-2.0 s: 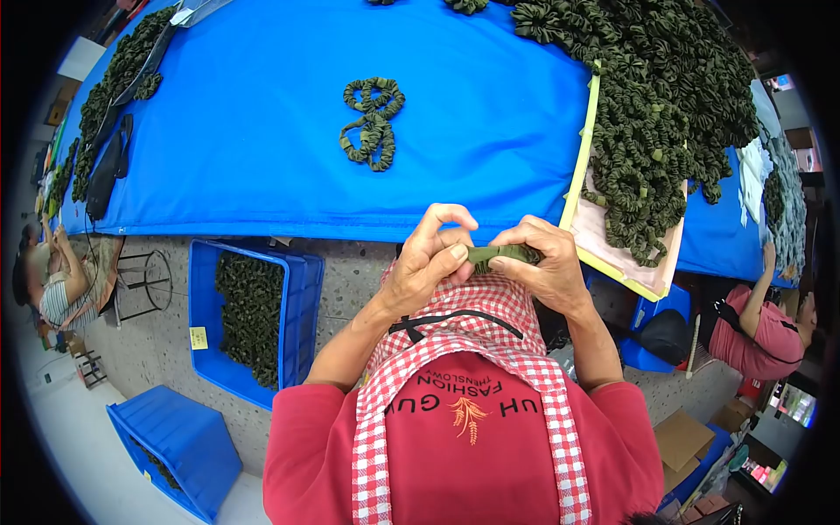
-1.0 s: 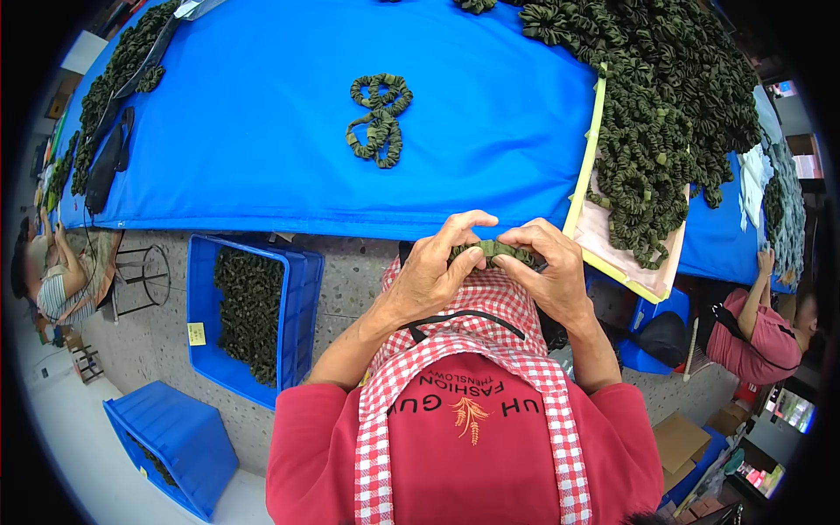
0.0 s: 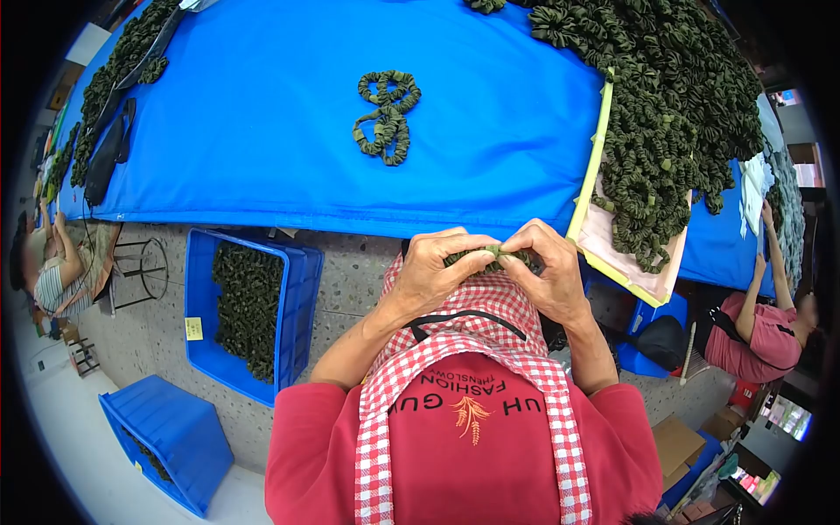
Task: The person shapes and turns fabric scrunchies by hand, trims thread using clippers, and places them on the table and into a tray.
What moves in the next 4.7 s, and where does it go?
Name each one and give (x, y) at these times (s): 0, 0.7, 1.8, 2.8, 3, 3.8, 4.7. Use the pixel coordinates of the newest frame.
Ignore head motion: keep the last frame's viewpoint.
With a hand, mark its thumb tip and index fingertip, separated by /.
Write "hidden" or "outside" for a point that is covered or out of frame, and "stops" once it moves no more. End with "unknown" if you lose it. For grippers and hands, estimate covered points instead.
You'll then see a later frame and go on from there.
dark green fabric scrunchie: (488, 257) (490, 257) (484, 238) hidden hidden hidden hidden
dark green fabric scrunchie: (377, 88) (377, 88) (377, 88) (377, 88) (378, 95) (469, 210) (492, 242)
left hand: (487, 258)/(494, 246) (464, 238)/(469, 204) (462, 217)/(470, 198) (399, 161)/(403, 153) (373, 110)/(373, 107) (463, 197)/(466, 184) (458, 224)/(456, 191)
right hand: (505, 260)/(504, 250) (485, 270)/(491, 249) (487, 252)/(496, 243) (647, 172)/(653, 160) (595, 170)/(597, 156) (484, 206)/(488, 182) (481, 249)/(485, 229)

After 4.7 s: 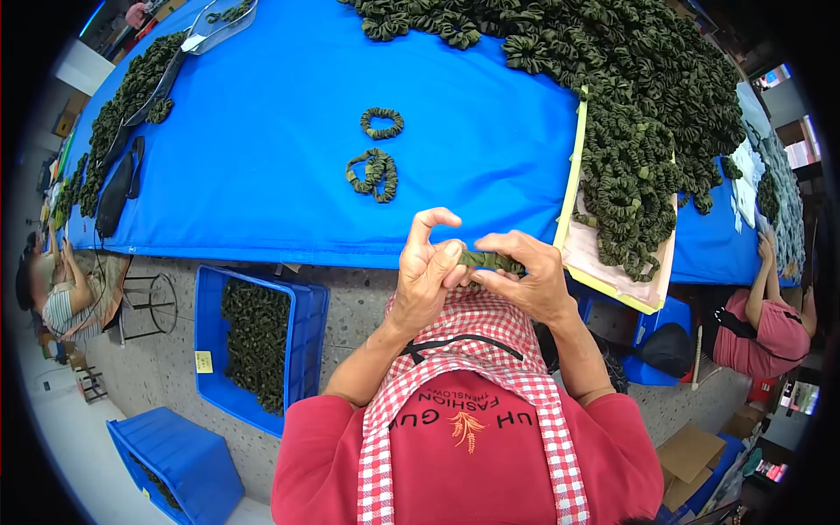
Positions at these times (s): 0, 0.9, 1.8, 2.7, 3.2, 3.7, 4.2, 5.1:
dark green fabric scrunchie: (490, 265) (475, 265) (469, 258) hidden hidden hidden hidden hidden
dark green fabric scrunchie: (382, 123) (382, 123) (382, 123) (397, 115) (477, 222) (488, 229) (473, 236) (477, 247)
left hand: (456, 250)/(453, 219) (473, 247)/(470, 257) (460, 262)/(464, 246) (392, 130)/(393, 120) (461, 211)/(476, 205) (466, 221)/(477, 201) (462, 232)/(471, 213) (465, 244)/(455, 228)
right hand: (481, 273)/(483, 254) (490, 260)/(485, 236) (503, 262)/(506, 252) (571, 201)/(570, 179) (493, 220)/(489, 189) (493, 229)/(494, 196) (485, 238)/(482, 220) (484, 249)/(479, 234)

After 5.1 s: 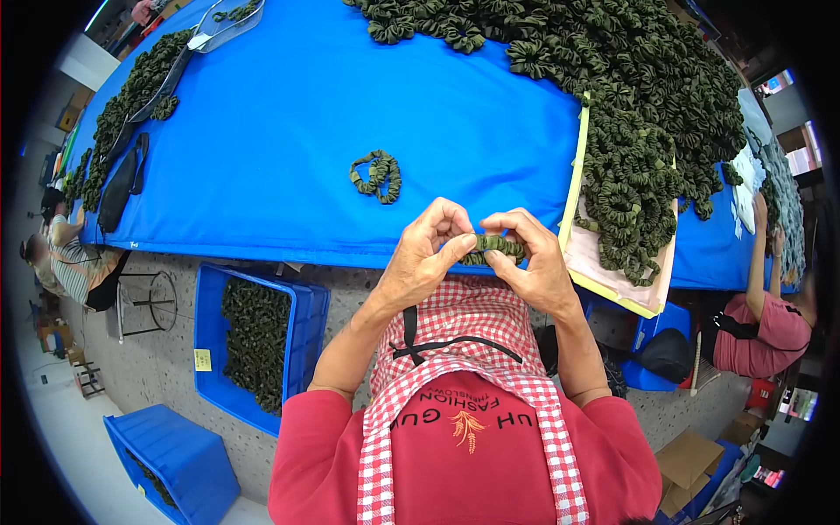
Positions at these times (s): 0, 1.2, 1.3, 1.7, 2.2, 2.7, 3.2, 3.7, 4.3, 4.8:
dark green fabric scrunchie: (491, 249) (484, 264) (483, 277) (484, 284) (478, 283) (474, 281) (472, 282) stops
left hand: (474, 247)/(464, 230) (477, 261)/(485, 240) (474, 265)/(482, 244) (461, 274)/(465, 252) (461, 281)/(470, 248) (457, 279)/(465, 253) (455, 285)/(462, 267) (460, 287)/(465, 275) (462, 281)/(467, 271) (455, 268)/(456, 245)
right hand: (492, 252)/(488, 237) (486, 263)/(480, 227) (489, 266)/(481, 230) (474, 293)/(471, 277) (478, 295)/(477, 280) (487, 291)/(483, 273) (485, 287)/(480, 276) (483, 282)/(478, 278) (476, 279)/(480, 275) (465, 291)/(472, 280)

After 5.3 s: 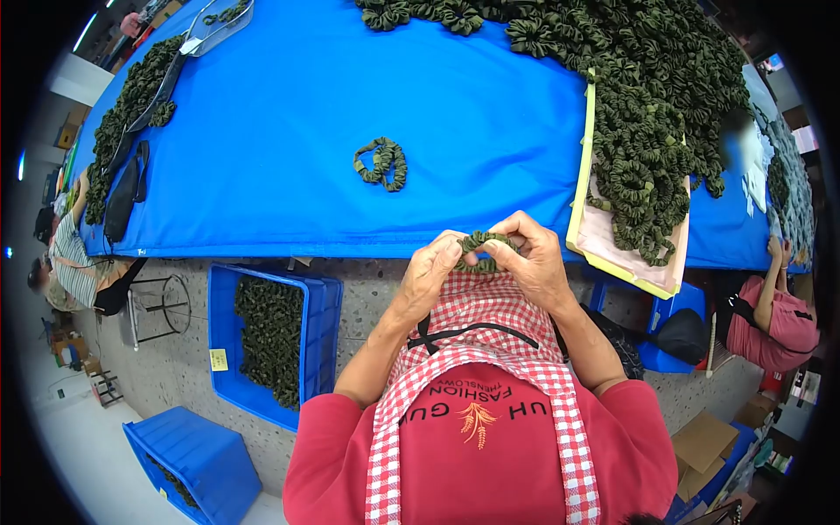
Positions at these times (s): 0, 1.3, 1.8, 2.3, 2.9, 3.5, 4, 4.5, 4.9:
dark green fabric scrunchie: (374, 161) (374, 161) (374, 161) (374, 161) (374, 161) (374, 161) (445, 177) (470, 211) (470, 223)
left hand: (457, 243)/(470, 246) (447, 242)/(458, 238) (462, 243)/(472, 238) (468, 256)/(478, 251) (472, 259)/(484, 254) (415, 186)/(426, 176) (431, 189)/(426, 171) (467, 229)/(452, 180) (463, 240)/(450, 192)
right hand: (485, 252)/(489, 243) (565, 182)/(588, 148) (617, 166)/(628, 156) (615, 124)/(628, 113) (596, 140)/(604, 134) (640, 116)/(642, 105) (495, 205)/(487, 182) (504, 221)/(504, 211) (492, 234)/(493, 231)

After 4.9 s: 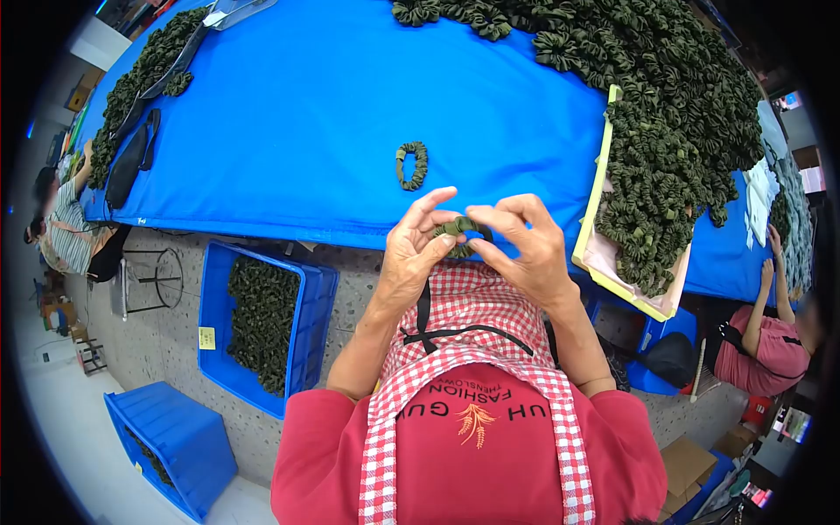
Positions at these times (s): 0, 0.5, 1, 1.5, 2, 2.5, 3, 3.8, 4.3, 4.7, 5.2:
dark green fabric scrunchie: (462, 236) (436, 222) (418, 202) (407, 208) (399, 225) (396, 269) (376, 172) (361, 154) (384, 169) (374, 179) (379, 180)
left hand: (455, 242)/(447, 191) (443, 240)/(440, 192) (437, 235)/(438, 190) (444, 236)/(433, 190) (438, 241)/(416, 199) (427, 264)/(428, 231) (427, 172)/(418, 176) (409, 143)/(398, 147) (438, 157)/(426, 158) (443, 175)/(418, 164) (430, 180)/(402, 171)
right hand: (485, 239)/(486, 236) (482, 254)/(483, 245) (471, 239)/(471, 224) (461, 233)/(456, 221) (446, 245)/(444, 232) (485, 200)/(488, 189) (473, 196)/(481, 189) (520, 166)/(530, 150) (457, 180)/(463, 176) (483, 197)/(482, 183) (496, 210)/(506, 187)

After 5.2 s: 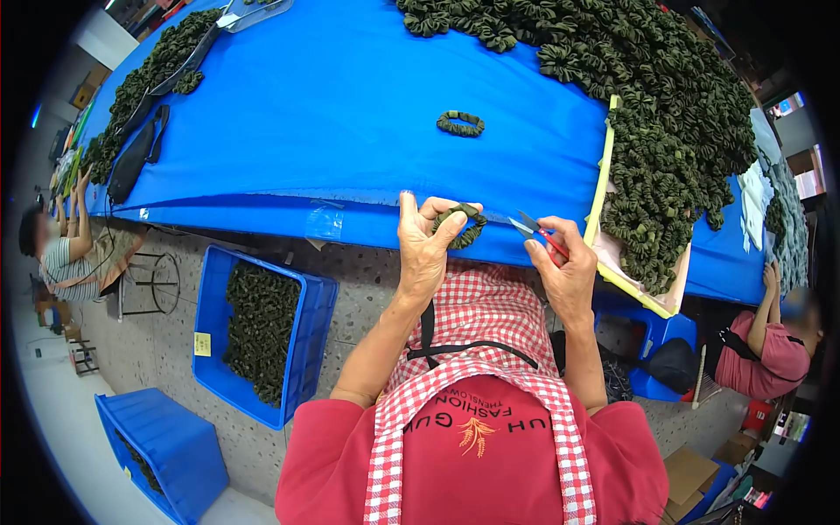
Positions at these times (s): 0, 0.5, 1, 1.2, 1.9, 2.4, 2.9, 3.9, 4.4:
dark green fabric scrunchie: (459, 226) (455, 229) (455, 234) (457, 233) (453, 237) (455, 235) (454, 241) stops
red-handled thread clippers: (541, 235) (494, 229) (490, 235) (497, 231) (486, 240) (493, 236) (488, 244) (509, 247) (493, 249)
left hand: (463, 214)/(433, 203) (462, 226)/(433, 210) (462, 228)/(434, 215) (458, 229)/(432, 216) (460, 231)/(430, 205) (458, 230)/(429, 208) (462, 235)/(433, 210) (466, 238)/(438, 208) (460, 241)/(427, 202)
right hand: (523, 245)/(533, 223) (485, 240)/(493, 221) (481, 241)/(488, 224) (488, 240)/(497, 221) (477, 248)/(486, 230) (482, 245)/(491, 227) (478, 249)/(488, 233) (498, 262)/(515, 242) (481, 257)/(493, 241)

